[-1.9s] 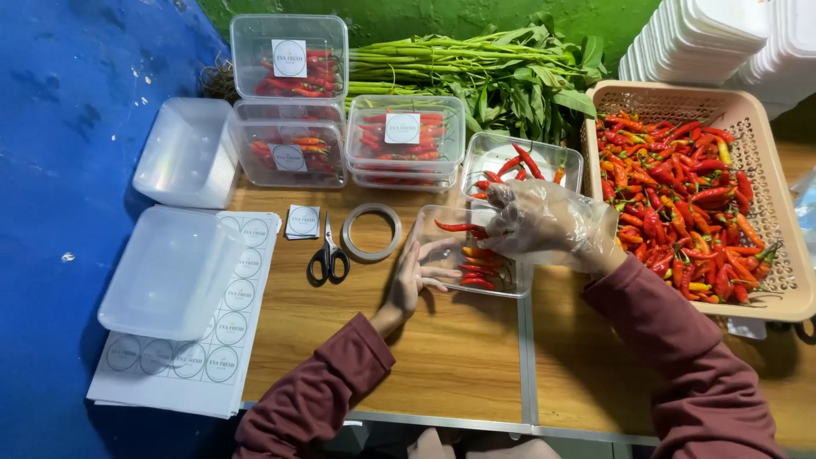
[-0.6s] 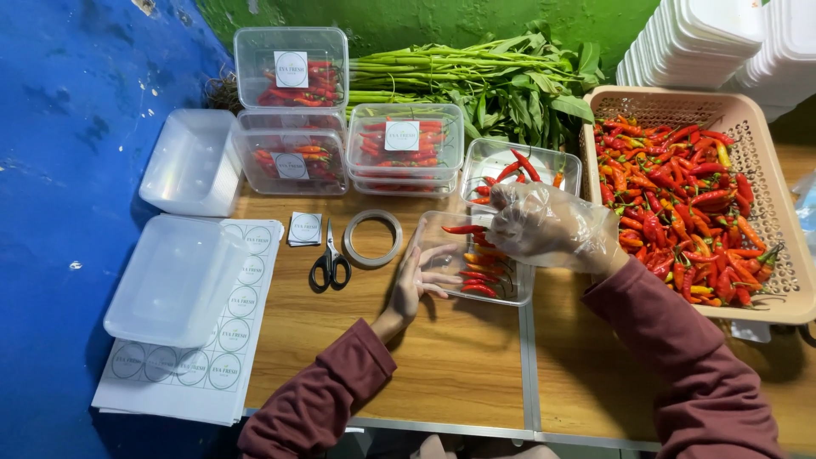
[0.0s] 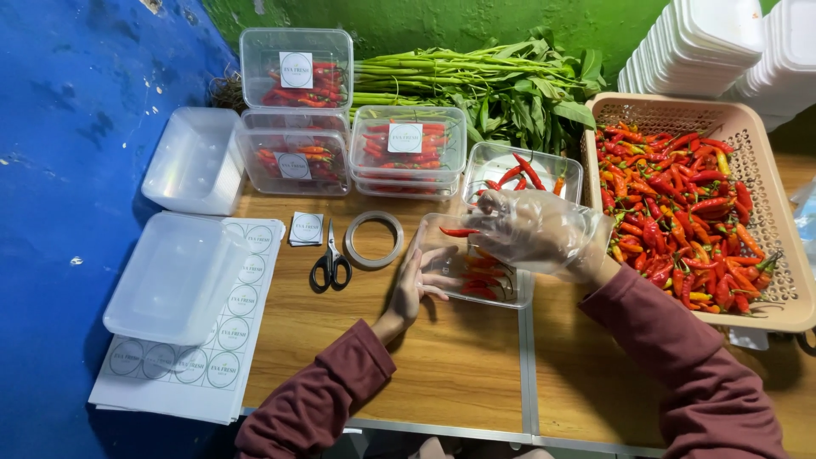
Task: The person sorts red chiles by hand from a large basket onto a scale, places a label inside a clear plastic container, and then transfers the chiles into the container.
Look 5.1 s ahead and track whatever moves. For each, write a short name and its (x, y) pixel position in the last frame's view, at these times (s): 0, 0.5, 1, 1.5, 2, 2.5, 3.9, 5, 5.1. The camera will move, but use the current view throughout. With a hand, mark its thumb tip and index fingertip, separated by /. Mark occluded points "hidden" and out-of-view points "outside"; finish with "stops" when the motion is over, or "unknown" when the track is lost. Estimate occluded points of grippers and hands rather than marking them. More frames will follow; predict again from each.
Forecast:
red chile: hidden hidden hidden hidden hidden hidden (511, 174) (437, 235) (436, 236)
right hand: (477, 249)/(477, 237) (491, 209)/(483, 219) (490, 247)/(493, 246) (482, 255)/(487, 241) (474, 261)/(476, 256) (534, 168)/(534, 169) (510, 202)/(506, 195) (453, 221)/(459, 210) (457, 214)/(460, 206)

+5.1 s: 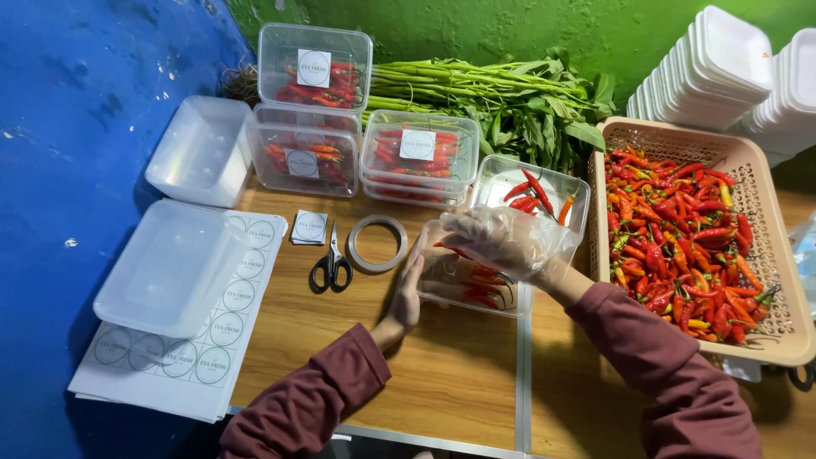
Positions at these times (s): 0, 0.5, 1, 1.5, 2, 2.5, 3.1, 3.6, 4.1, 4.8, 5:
red chile: (442, 244) (460, 240) stops
small red chile: (518, 190) (518, 190) (518, 175) (494, 190) (451, 257) (458, 258) (450, 258) stops
right hand: (465, 223)/(468, 215) (562, 155)/(559, 153) (530, 176)/(525, 168) (503, 197)/(495, 191) (456, 270)/(453, 250) (482, 237)/(470, 215) (471, 248)/(455, 228) (483, 271)/(464, 240) (509, 231)/(468, 232) (491, 206)/(471, 219) (492, 239)/(491, 218)

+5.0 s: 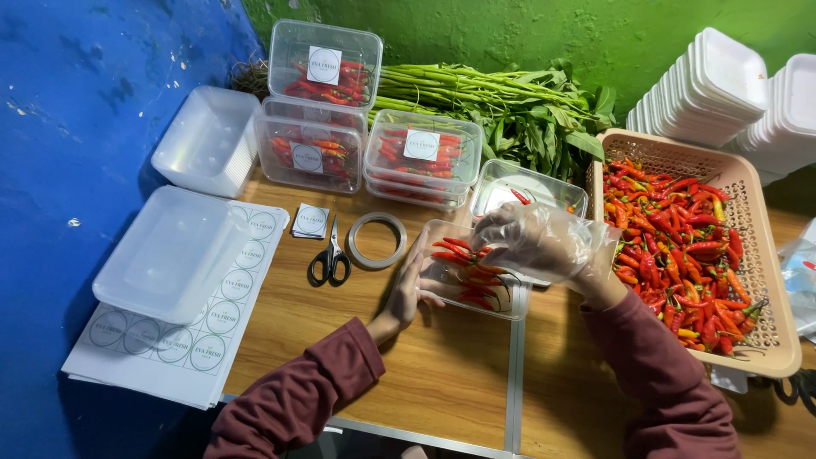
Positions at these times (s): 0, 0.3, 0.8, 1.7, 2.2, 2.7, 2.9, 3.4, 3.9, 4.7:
long red chile: (522, 198) (522, 198) (530, 197) (469, 250) (448, 274) stops
orange-red chile: hidden hidden hidden hidden hidden (496, 218) (496, 218) (497, 196) (520, 166) (486, 270)
right hand: (491, 242)/(490, 221) (539, 183)/(538, 176) (535, 204)/(535, 198) (503, 249)/(502, 240) (504, 264)/(489, 251) (541, 204)/(529, 189) (510, 215)/(502, 200) (506, 206)/(503, 180) (527, 186)/(537, 138) (478, 277)/(479, 267)

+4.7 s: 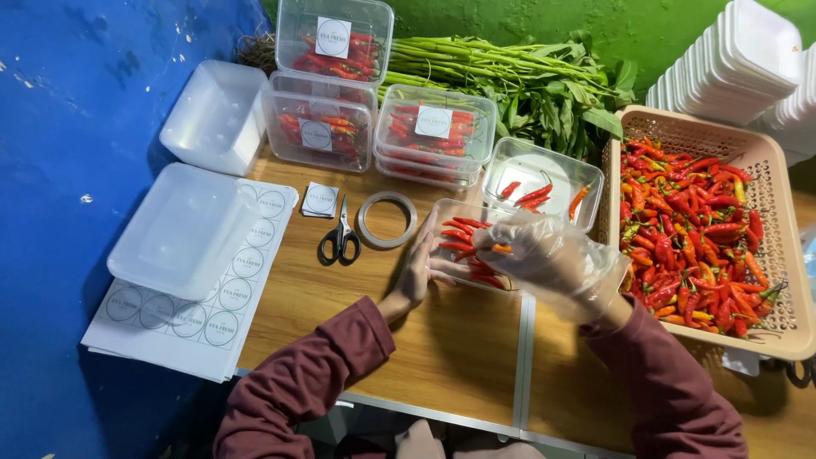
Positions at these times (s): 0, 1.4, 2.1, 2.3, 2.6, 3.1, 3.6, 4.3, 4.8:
orange-red chile: (498, 249) (460, 253) stops
short red chile: (509, 191) (509, 192) (465, 259) (459, 266) stops
slender red chile: (535, 194) (535, 194) (535, 194) (535, 194) (535, 194) (535, 194) (535, 194) (542, 178) (503, 220)
right hand: (489, 256)/(491, 246) (506, 189)/(484, 174) (459, 272)/(456, 261) (462, 281)/(460, 270) (471, 277)/(472, 269) (469, 280)/(471, 277) (471, 274)/(479, 273) (572, 171)/(572, 169) (496, 271)/(489, 236)

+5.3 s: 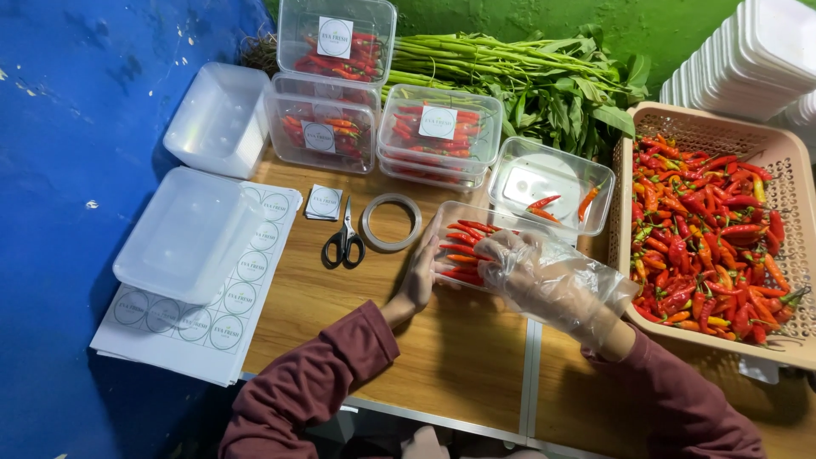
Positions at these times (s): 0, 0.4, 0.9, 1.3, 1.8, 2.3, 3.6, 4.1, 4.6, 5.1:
small red chile: (544, 201) (544, 201) (544, 201) (540, 203) (546, 164) (506, 195) (459, 227) (459, 227) hidden hidden
small orange chile: (544, 214) (544, 214) (544, 214) (544, 214) (544, 214) (544, 214) (544, 214) (542, 175) (476, 233) (456, 232)
right hand: (492, 285)/(487, 265) (479, 281)/(482, 275) (483, 279)/(474, 265) (558, 199)/(545, 176) (552, 172)/(545, 159) (496, 210)/(488, 192) (535, 163)/(529, 149) (526, 165)/(532, 161) (482, 224)/(480, 214) (479, 243)/(484, 246)

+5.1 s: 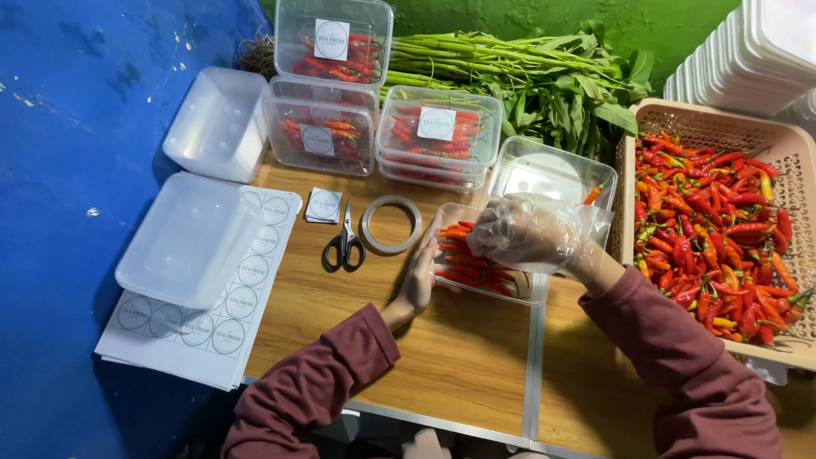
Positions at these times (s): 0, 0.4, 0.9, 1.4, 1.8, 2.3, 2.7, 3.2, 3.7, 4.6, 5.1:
small orange chile: (456, 235) (452, 251) stops
orange chile: (592, 196) (592, 196) (592, 196) (592, 196) (592, 196) (588, 218) (577, 217) (542, 175) (537, 180) (544, 172) (548, 167)
right hand: (480, 245)/(485, 248) (476, 254)/(477, 248) (473, 274)/(471, 260) (530, 181)/(530, 170) (608, 186)/(590, 187) (578, 189)/(573, 176) (569, 204)/(572, 179) (554, 176)/(551, 174) (541, 179)/(538, 171) (550, 172)/(532, 146) (540, 173)/(533, 161)

